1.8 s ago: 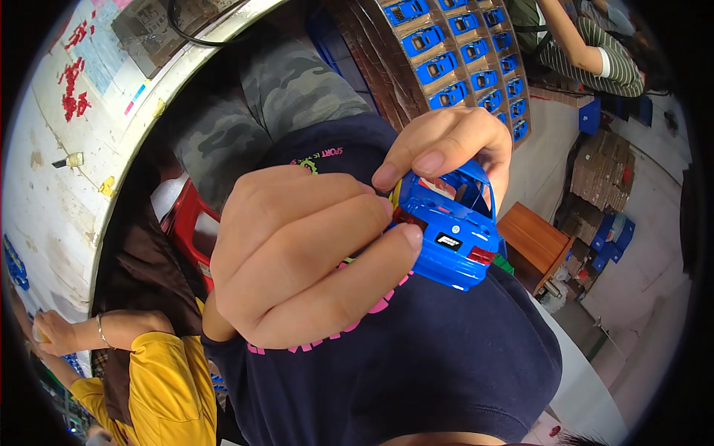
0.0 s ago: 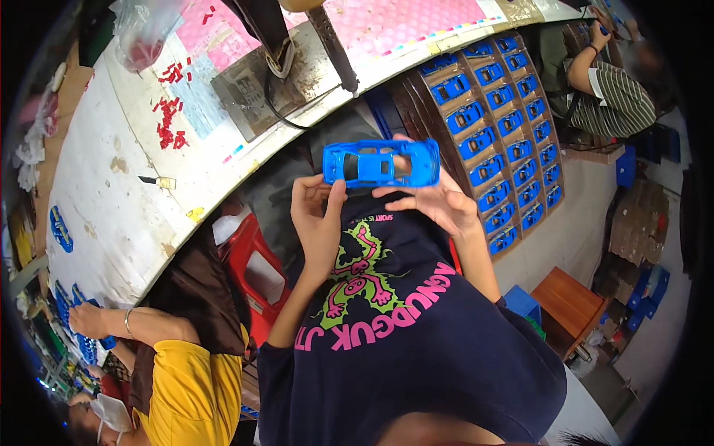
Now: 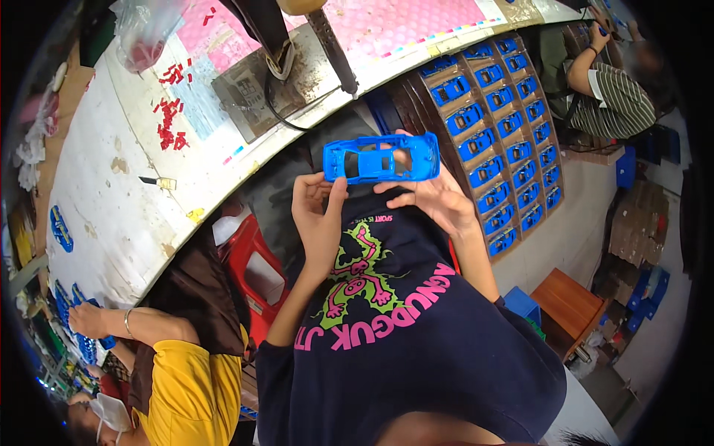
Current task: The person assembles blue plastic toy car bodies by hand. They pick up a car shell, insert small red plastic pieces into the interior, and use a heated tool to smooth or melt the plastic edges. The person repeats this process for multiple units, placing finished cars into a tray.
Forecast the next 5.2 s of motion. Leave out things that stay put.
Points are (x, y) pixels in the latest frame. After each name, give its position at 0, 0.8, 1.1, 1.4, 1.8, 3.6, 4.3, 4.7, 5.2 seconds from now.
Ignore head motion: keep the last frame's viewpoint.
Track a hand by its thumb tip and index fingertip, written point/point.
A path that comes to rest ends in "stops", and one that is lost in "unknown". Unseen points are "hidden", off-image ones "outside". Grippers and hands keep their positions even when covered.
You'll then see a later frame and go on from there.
blue toy car shell: (380, 159) (397, 103) (396, 107) (396, 113) (396, 112) (399, 110) (400, 108) (401, 110) (392, 112)
left hand: (344, 184)/(333, 178) (311, 128)/(345, 103) (299, 124)/(344, 95) (297, 126)/(346, 96) (299, 124)/(349, 95) (297, 123)/(347, 92) (299, 122)/(349, 91) (300, 123)/(347, 93) (311, 126)/(352, 102)
right hand: (437, 193)/(401, 140) (387, 125)/(420, 66) (388, 126)/(421, 59) (387, 133)/(420, 64) (388, 131)/(421, 63) (391, 129)/(421, 63) (390, 128)/(424, 62) (392, 129)/(425, 64) (386, 134)/(417, 71)

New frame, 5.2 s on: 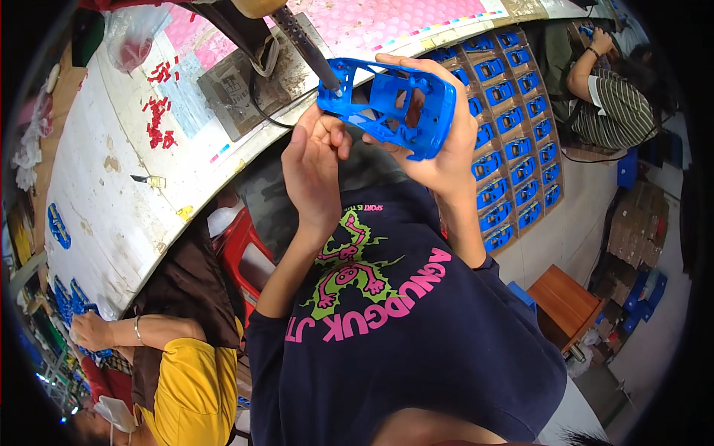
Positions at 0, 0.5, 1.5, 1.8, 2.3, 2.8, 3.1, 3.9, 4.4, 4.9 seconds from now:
blue toy car shell: (387, 105) (348, 196) (108, 222) stops
blue toy car shell: outside outside outside (539, 7) (576, 286) (445, 265) (433, 266) (435, 273) (439, 295) (447, 280)
small red plastic piece: hidden hidden hidden hidden (129, 134) (387, 248) (399, 256) (397, 270) (407, 312) hidden
left hand: (295, 123)/(340, 98) (345, 211)/(338, 181) (119, 156)/(107, 150) (147, 109)/(143, 103) (124, 141)/(136, 131) (365, 248)/(373, 243) (378, 262)/(385, 252) (369, 272)/(379, 255) (382, 310)/(391, 282) (410, 310)/(409, 255)
right hand: (374, 131)/(407, 66) (377, 225)/(383, 175) outside (551, 20)/(524, 8) (592, 167)/(553, 99) (477, 300)/(421, 198) (457, 304)/(412, 207) (454, 309)/(409, 223) (481, 325)/(405, 261) (491, 304)/(411, 247)

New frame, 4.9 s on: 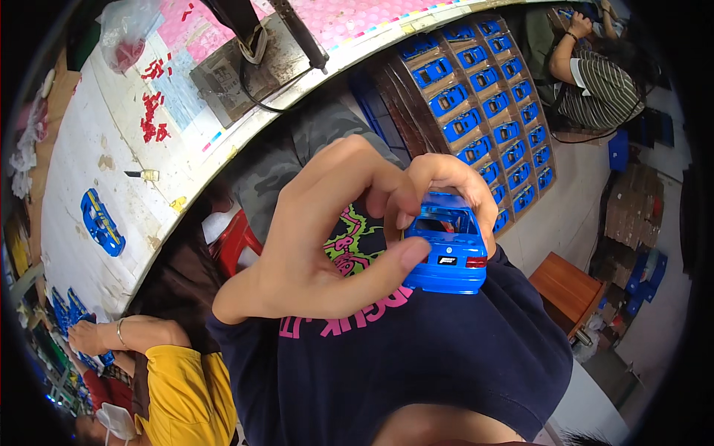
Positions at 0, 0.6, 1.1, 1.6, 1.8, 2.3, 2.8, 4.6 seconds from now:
blue toy car shell: (444, 245) (452, 238) (411, 190) (369, 118) (368, 95) (374, 63) (381, 73) (380, 76)
left hand: (407, 266)/(401, 208) (413, 282)/(426, 243) (378, 201)/(364, 173) (325, 141)/(317, 140) (316, 132)/(319, 125) (285, 103)/(320, 86) (278, 94)/(323, 77) (276, 96)/(320, 78)
right hand: (493, 268)/(403, 208) (501, 254)/(403, 207) (445, 170)/(368, 175) (383, 145)/(383, 90) (373, 117)/(385, 71) (368, 94)/(394, 40) (365, 100)/(388, 32) (367, 102)/(389, 31)

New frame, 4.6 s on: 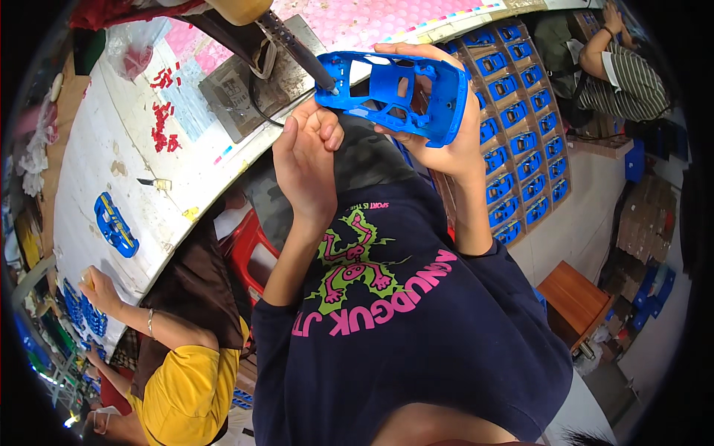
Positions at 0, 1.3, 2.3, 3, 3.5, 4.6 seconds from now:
blue toy car shell: (393, 95) (385, 88) (350, 159) (332, 171) (175, 267) (113, 209)
left hand: (284, 115)/(331, 93) (310, 122)/(338, 119) (323, 163)/(319, 165) (317, 175)/(326, 168) (161, 286)/(149, 257) (167, 96)/(159, 86)
right hand: (377, 126)/(402, 49) (376, 126)/(401, 63) (357, 156)/(354, 159) (340, 168)/(335, 174) (357, 146)/(335, 166) (355, 142)/(331, 165)

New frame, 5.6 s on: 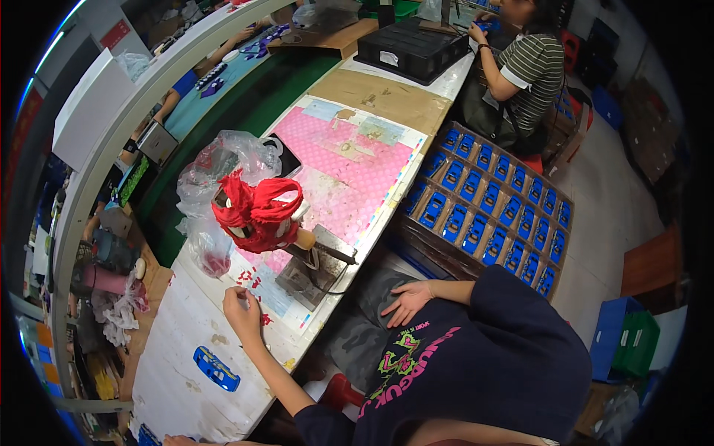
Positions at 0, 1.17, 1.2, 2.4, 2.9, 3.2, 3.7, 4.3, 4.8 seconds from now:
blue toy car shell: hidden (392, 113) (392, 113) (446, 242) (424, 316) (416, 315) (415, 320) (414, 322) (421, 319)
left hand: (248, 294)/(245, 293) (243, 291)/(240, 289) (242, 292)/(239, 290) (281, 347)/(273, 351) (413, 341)/(406, 329) (407, 338)/(402, 328) (409, 336)/(401, 321) (420, 341)/(405, 316) (426, 343)/(416, 326)

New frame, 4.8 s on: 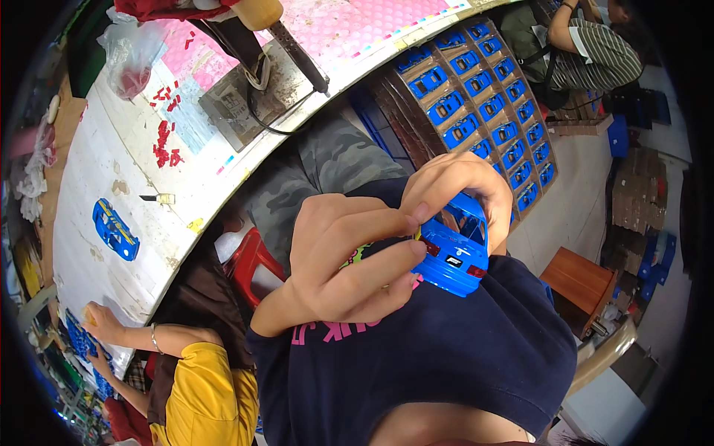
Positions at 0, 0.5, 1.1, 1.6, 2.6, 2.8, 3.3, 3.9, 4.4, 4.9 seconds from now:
blue toy car shell: (451, 245) (447, 244) (457, 245) (460, 240) (467, 243) (469, 243) (467, 246) (393, 199) (363, 124) (364, 90)
left hand: (414, 268)/(421, 243) (404, 260)/(426, 254) (422, 261)/(444, 227) (423, 267)/(430, 256) (431, 281)/(442, 260) (442, 293)/(433, 247) (423, 259)/(439, 263) (356, 202)/(339, 182) (321, 149)/(312, 146) (283, 119)/(319, 106)
right hand: (479, 281)/(423, 212) (481, 281)/(415, 216) (492, 279)/(418, 220) (498, 271)/(419, 217) (497, 275)/(417, 230) (499, 272)/(417, 227) (500, 272)/(418, 230) (399, 156)/(358, 196) (375, 144)/(371, 114) (359, 120)/(375, 71)

